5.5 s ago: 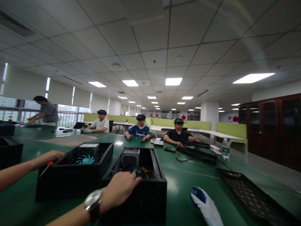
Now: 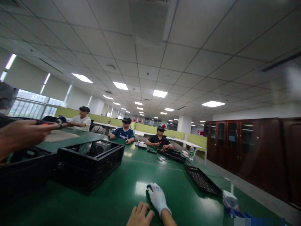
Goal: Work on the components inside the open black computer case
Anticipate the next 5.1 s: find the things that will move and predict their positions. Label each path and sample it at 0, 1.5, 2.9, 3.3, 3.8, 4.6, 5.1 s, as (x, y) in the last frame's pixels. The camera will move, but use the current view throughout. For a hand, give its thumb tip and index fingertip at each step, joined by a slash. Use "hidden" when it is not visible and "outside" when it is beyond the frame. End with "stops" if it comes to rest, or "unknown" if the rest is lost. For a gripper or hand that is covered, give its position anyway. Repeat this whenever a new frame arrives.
right hand: (151, 187)/(148, 183) (140, 222)/(136, 210) (139, 222)/(137, 205) (138, 223)/(135, 211) (145, 220)/(143, 199) (145, 208)/(144, 198) (144, 209)/(143, 198)

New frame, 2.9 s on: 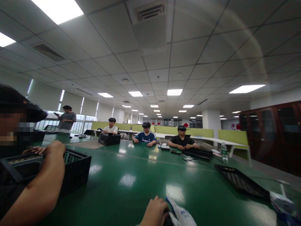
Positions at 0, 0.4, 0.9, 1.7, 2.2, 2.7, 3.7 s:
left hand: (166, 215)/(169, 213) (165, 214)/(168, 212) (163, 211)/(167, 206) (162, 212)/(166, 208) stops
right hand: (172, 213)/(167, 199) (171, 214)/(166, 204) (177, 212)/(172, 194) (174, 200)/(173, 194) (173, 201)/(172, 194) (173, 203)/(172, 194) (173, 204)/(172, 195)

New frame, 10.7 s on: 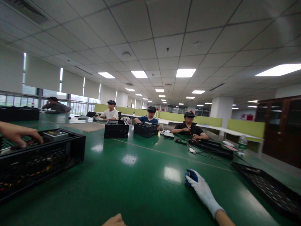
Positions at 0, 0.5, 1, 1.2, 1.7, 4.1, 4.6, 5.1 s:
black computer case with dark fan: (117, 129) (117, 129) (117, 129) (117, 129) (117, 129) (117, 129) (158, 144) (153, 172)
black computer case with teal fan: (146, 130) (146, 130) (160, 142) (166, 167) (150, 217) (103, 151) stops
right hand: (188, 174)/(188, 170) (189, 177)/(189, 173) (192, 176)/(191, 172) (197, 179)/(195, 175) (212, 193)/(194, 166) (175, 168)/(176, 166) (213, 173)/(211, 170) (211, 180)/(210, 173)

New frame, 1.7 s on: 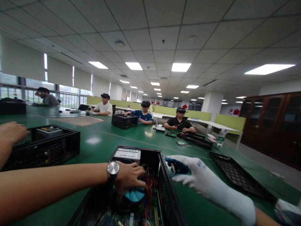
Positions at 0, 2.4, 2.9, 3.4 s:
black computer case with dark fan: (125, 120) (125, 120) (159, 136) (163, 157)
black computer case with teal fan: (132, 191) (97, 145) stops
right hand: (175, 174)/(167, 157) (160, 158)/(161, 156) (189, 161)/(190, 159) (188, 167)/(188, 161)

